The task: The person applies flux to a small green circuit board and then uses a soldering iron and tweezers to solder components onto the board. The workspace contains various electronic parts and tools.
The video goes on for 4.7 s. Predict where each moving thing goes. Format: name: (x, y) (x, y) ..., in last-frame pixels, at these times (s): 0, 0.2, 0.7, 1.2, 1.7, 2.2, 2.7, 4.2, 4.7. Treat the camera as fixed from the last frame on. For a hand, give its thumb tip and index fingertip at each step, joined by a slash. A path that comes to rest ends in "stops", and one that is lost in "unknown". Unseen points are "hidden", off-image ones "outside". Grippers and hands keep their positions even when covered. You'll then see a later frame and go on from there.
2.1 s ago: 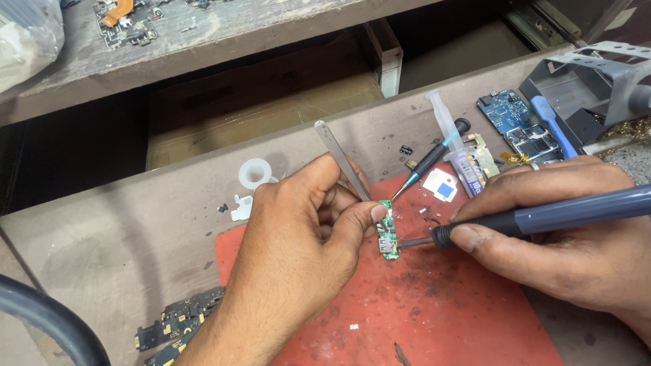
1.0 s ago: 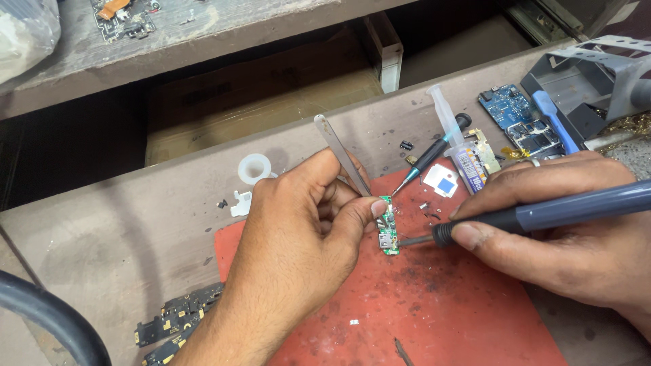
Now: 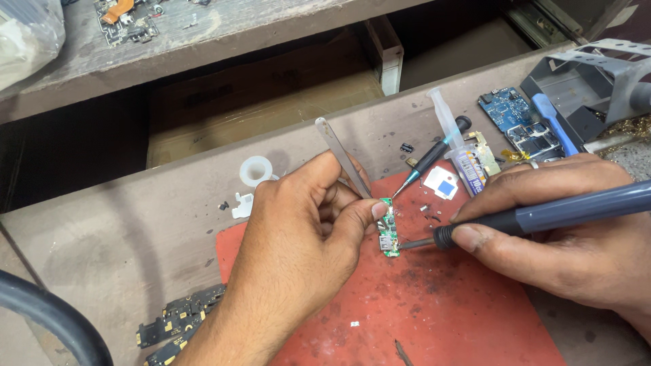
blue-gray soldering iron: (539, 218) (540, 217) (540, 217) (539, 216) (547, 199) (534, 196) (533, 196) (535, 188) (535, 190)
right hand: (465, 238)/(458, 221) (466, 237)/(459, 223) (465, 238)/(456, 223) (465, 238)/(457, 221) (470, 216)/(465, 200) (456, 206)/(454, 192) (458, 206)/(458, 191) (461, 198)/(461, 188) (459, 200)/(461, 189)

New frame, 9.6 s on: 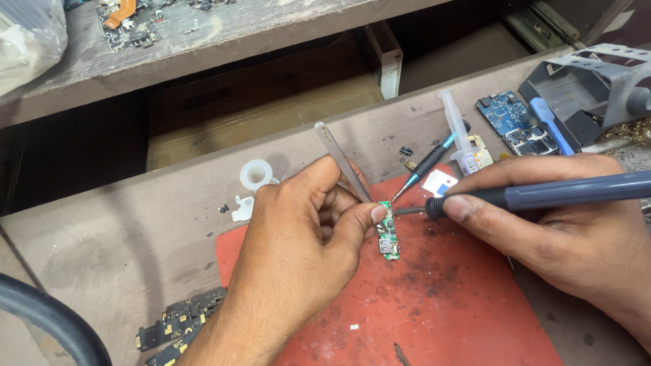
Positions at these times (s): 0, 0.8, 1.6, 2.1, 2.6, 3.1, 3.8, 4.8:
blue-gray soldering iron: (529, 197) (532, 195) (533, 198) (532, 195) (531, 195) (551, 185) (555, 218) (540, 218)
right hand: (459, 206)/(459, 193) (457, 208)/(458, 195) (457, 209)/(453, 196) (457, 206)/(455, 194) (458, 205)/(455, 192) (473, 195)/(476, 189) (480, 236)/(474, 224) (468, 237)/(461, 224)

